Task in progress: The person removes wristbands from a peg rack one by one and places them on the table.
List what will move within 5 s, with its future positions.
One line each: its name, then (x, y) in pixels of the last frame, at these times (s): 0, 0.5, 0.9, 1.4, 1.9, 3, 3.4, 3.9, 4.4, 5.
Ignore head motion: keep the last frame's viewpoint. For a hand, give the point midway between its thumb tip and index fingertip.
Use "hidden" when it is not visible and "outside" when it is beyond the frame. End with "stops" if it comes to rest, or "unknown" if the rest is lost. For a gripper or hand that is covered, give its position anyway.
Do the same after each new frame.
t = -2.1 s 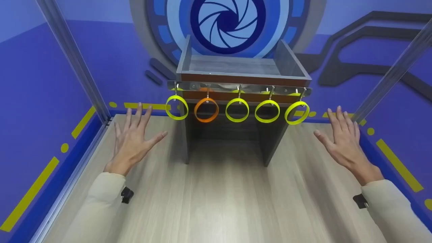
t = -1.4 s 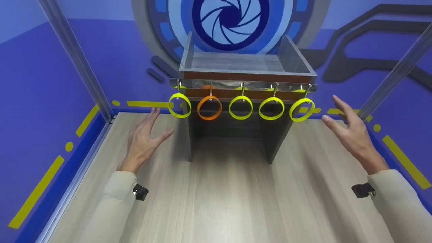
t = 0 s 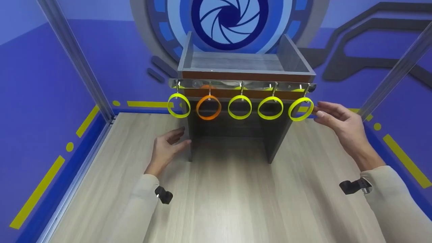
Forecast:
yellow wristband: (301, 109) (301, 109) (301, 109) (300, 109) (301, 109) (303, 108) (312, 105) (320, 109) (320, 122) (303, 146)
right hand: (320, 113) (318, 115) (316, 114) (311, 115) (313, 114) (318, 110) (326, 107) (335, 110) (332, 124) (315, 147)

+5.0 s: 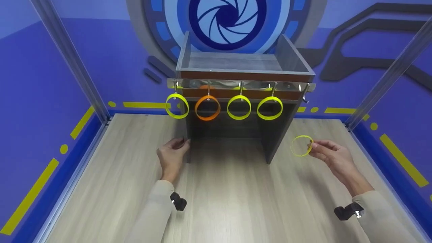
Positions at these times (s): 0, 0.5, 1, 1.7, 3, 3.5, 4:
yellow wristband: (302, 146) (294, 157) (287, 165) (285, 168) stops
right hand: (314, 147) (305, 157) (298, 164) (295, 167) (306, 150) (300, 136) (290, 125)

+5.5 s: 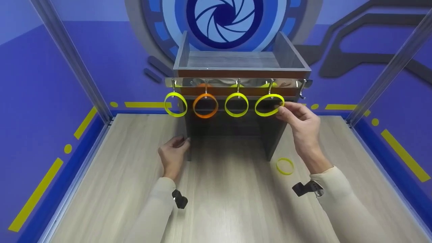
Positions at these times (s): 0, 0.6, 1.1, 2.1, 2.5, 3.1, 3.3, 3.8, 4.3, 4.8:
yellow wristband: (269, 105) (278, 102) (284, 105) (285, 100) (288, 108) (299, 125) (302, 130) (308, 142) (309, 151) (307, 160)
right hand: (282, 110) (291, 109) (299, 112) (298, 108) (303, 114) (312, 130) (314, 136) (320, 148) (319, 155) (317, 163)

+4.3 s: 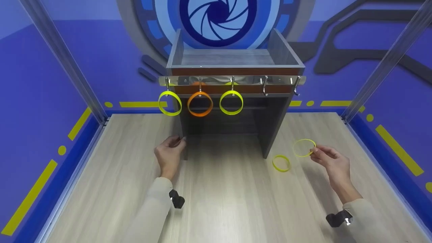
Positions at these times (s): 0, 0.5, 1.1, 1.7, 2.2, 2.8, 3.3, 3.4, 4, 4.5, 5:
yellow wristband: (304, 148) (303, 156) (301, 161) stops
right hand: (315, 152) (313, 159) (312, 162) (311, 164) (315, 160) (302, 143) (289, 133) (286, 132) (267, 121) (256, 116) (246, 113)

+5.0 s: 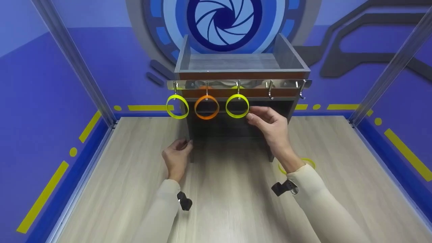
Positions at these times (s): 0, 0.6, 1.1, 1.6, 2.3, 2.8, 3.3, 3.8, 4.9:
yellow wristband: (237, 106) (237, 106) (237, 104) (239, 101) (243, 109) (251, 115) (263, 122) (275, 128) (316, 138)
right hand: (251, 116) (248, 115) (251, 111) (253, 109) (258, 116) (264, 122) (275, 129) (287, 136) (328, 146)

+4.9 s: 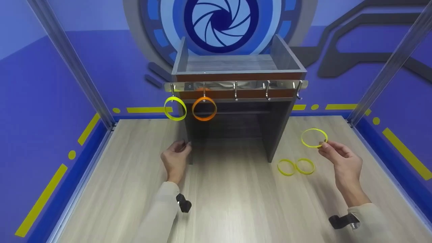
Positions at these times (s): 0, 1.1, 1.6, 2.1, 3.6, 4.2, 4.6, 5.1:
yellow wristband: (314, 138) (328, 153) (324, 162) (324, 165) stops
right hand: (326, 146) (339, 158) (334, 166) (335, 171) (318, 143) (296, 137) (284, 133) (268, 129)

